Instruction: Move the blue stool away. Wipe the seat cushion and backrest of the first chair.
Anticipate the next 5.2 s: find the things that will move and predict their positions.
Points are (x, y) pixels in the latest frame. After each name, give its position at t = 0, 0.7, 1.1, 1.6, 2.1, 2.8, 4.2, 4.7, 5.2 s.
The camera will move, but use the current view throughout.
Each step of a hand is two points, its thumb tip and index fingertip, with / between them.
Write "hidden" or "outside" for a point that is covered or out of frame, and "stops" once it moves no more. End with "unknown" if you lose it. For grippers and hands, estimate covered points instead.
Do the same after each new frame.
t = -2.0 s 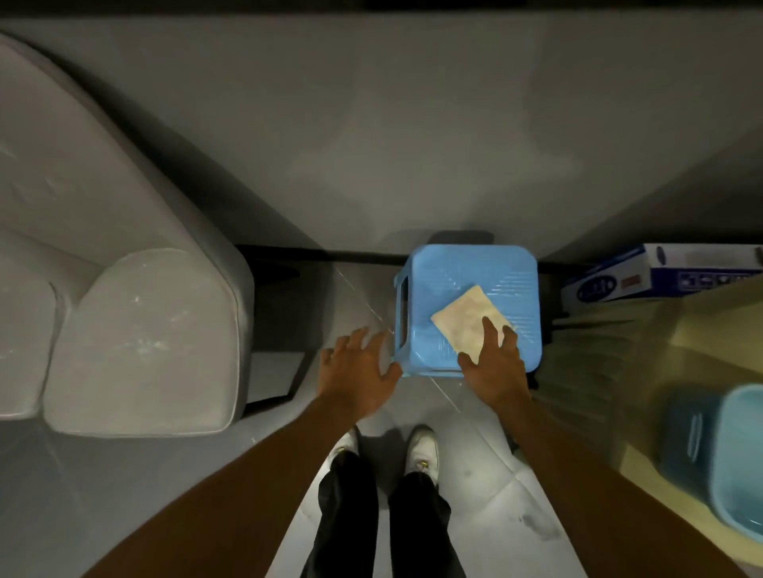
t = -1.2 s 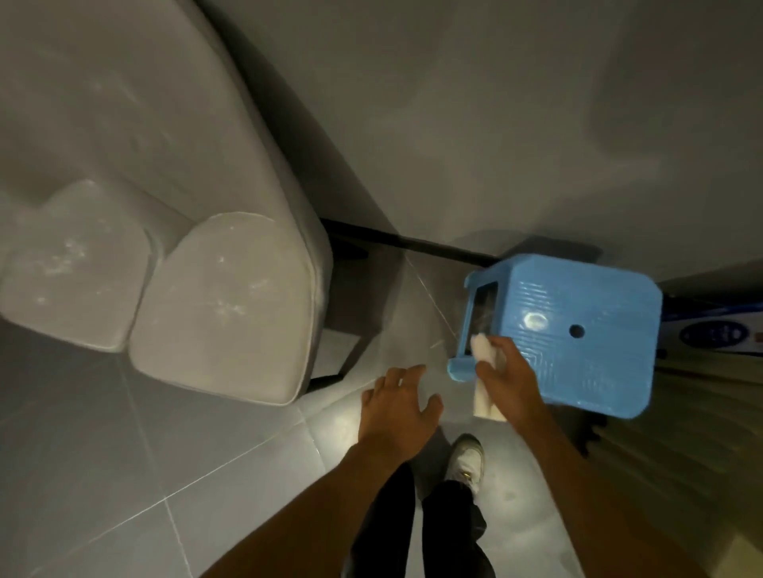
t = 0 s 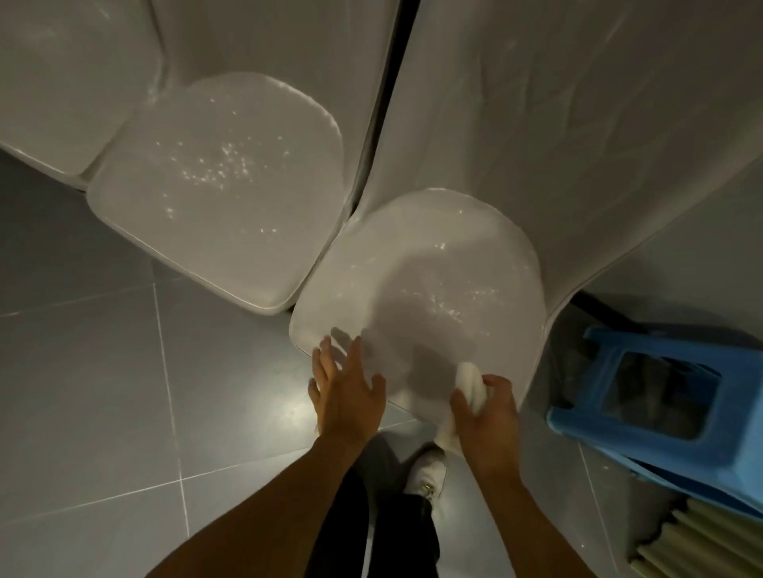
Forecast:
white cleaning cloth: (465, 403) (480, 371) (499, 355) (502, 310) (516, 315) (521, 263) (436, 287) (442, 299) (485, 352)
left hand: (382, 372)/(359, 336) (418, 352)/(382, 316) (423, 352)/(385, 314) unknown
right hand: (455, 389)/(481, 379) (450, 388)/(475, 356) (467, 357)/(490, 334) (480, 309)/(496, 291) (503, 316)/(515, 300) (511, 264)/(521, 251) (431, 301)/(425, 278) (435, 313)/(432, 293) (485, 375)/(472, 344)

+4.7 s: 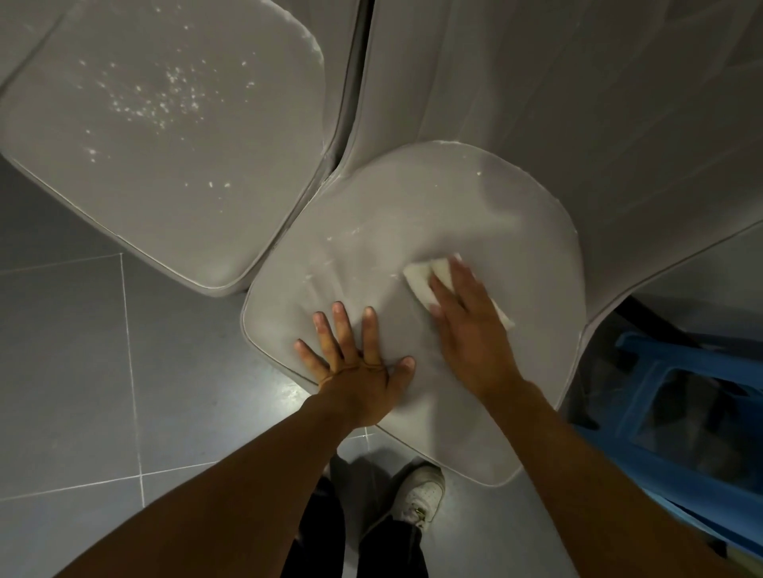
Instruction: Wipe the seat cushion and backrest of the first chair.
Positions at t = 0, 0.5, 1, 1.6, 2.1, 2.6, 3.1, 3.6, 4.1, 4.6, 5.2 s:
white cleaning cloth: (446, 290) (500, 364) (452, 355) (418, 300) (361, 306) (472, 302) (384, 337) (406, 313) (397, 300) (374, 289) (403, 236)
right hand: (436, 308)/(434, 280) (498, 395)/(483, 352) (458, 383)/(437, 347) (421, 325)/(410, 291) (341, 334)/(350, 296) (452, 317)/(466, 283) (451, 349)/(461, 307) stops

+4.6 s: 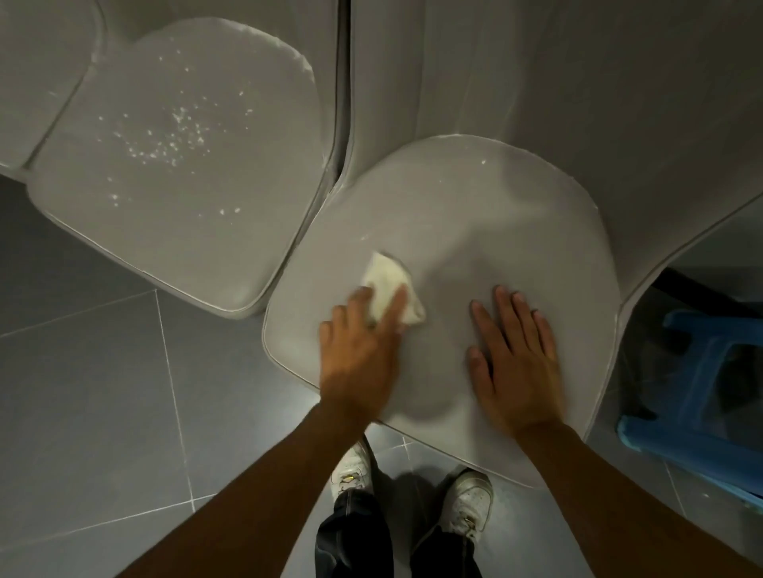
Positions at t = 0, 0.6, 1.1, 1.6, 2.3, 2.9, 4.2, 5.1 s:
white cleaning cloth: (389, 293) (412, 236) (475, 267) (473, 274) (413, 200) (547, 194) (450, 146) (490, 150)
left hand: (395, 323)/(394, 286) (415, 266)/(420, 236) (453, 298)/(482, 275) (455, 312)/(488, 280) (419, 228)/(424, 194) (521, 219)/(551, 196) (453, 157)/(441, 143) (491, 162)/(489, 141)
right hand: (477, 347)/(484, 302) (478, 347)/(483, 300) (477, 347)/(483, 300) (476, 346)/(483, 303) (487, 340)/(492, 292) (507, 281)/(533, 238) stops

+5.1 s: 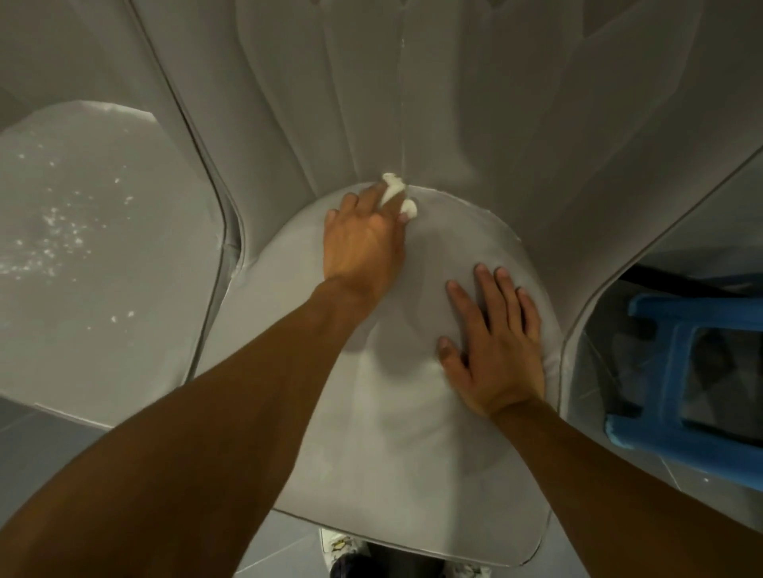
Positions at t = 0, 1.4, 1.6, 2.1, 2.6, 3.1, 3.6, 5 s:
white cleaning cloth: (396, 197) (395, 193) (450, 203) (509, 250) (359, 196) (423, 198) (525, 267) (508, 241)
left hand: (398, 211)/(394, 186) (383, 208)/(397, 180) (445, 218)/(460, 195) (496, 255)/(521, 240) (353, 218)/(362, 190) (428, 209)/(430, 209) (512, 274)/(530, 272) (515, 250)/(523, 238)

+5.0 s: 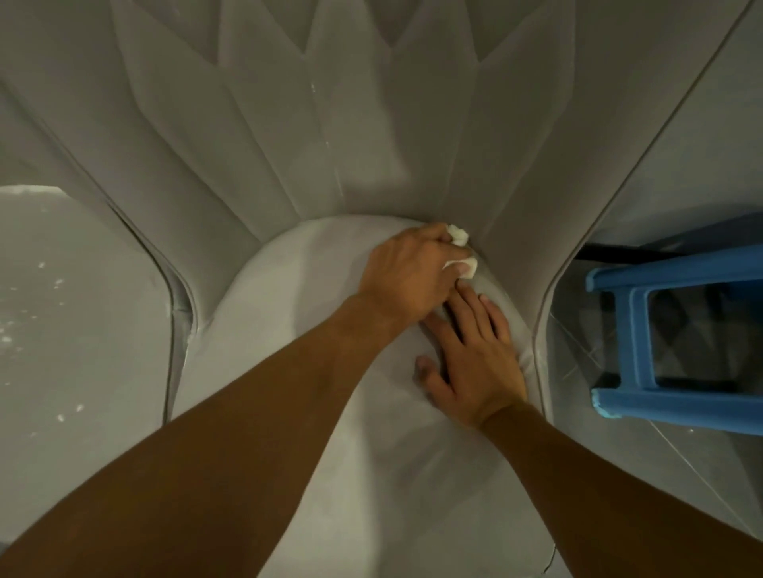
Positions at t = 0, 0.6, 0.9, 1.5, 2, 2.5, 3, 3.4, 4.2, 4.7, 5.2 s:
white cleaning cloth: (459, 251) (290, 241) (374, 222) (347, 223) (294, 244) (328, 232) (376, 233) (390, 225) (357, 291) (354, 327) outside
left hand: (467, 259)/(472, 246) (295, 246)/(292, 224) (377, 230)/(376, 226) (340, 235)/(350, 212) (294, 250)/(295, 233) (325, 229)/(328, 220) (392, 250)/(387, 219) (405, 233)/(398, 222) (374, 313)/(368, 287) (364, 338)/(362, 309) outside

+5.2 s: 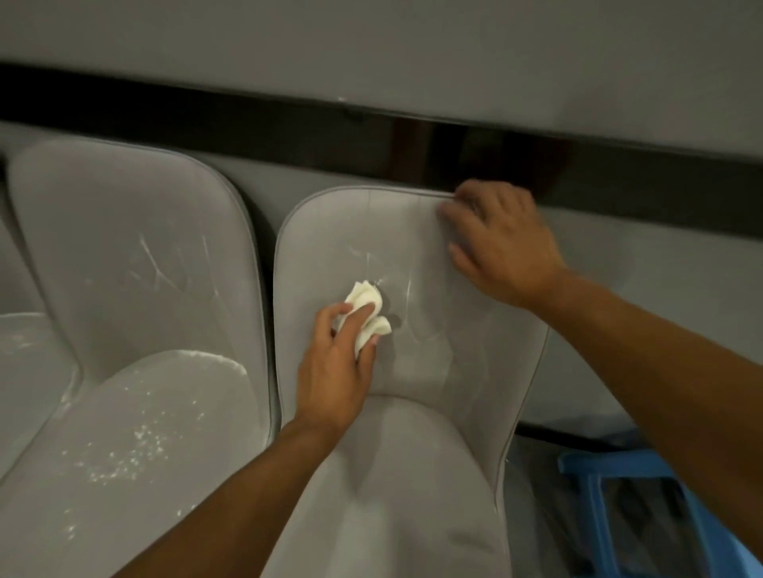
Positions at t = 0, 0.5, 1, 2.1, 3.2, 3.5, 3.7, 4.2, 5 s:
white cleaning cloth: (365, 312) (353, 238) (407, 229) (406, 239) (457, 230) (309, 252) (343, 256) (507, 270) (393, 285)
left hand: (373, 339)/(370, 305) (364, 255)/(351, 223) (396, 260)/(417, 220) (397, 263)/(415, 233) (462, 250)/(472, 230) (325, 262)/(302, 243) (359, 262)/(351, 248) (509, 281)/(510, 267) (397, 295)/(396, 276)
right hand: (455, 242)/(455, 197) (458, 254)/(459, 197) (514, 249)/(514, 207) (496, 272)/(515, 208) (495, 274)/(515, 209) (497, 272)/(516, 208) (496, 270)/(518, 207) (512, 265)/(513, 207) (503, 264)/(517, 206)

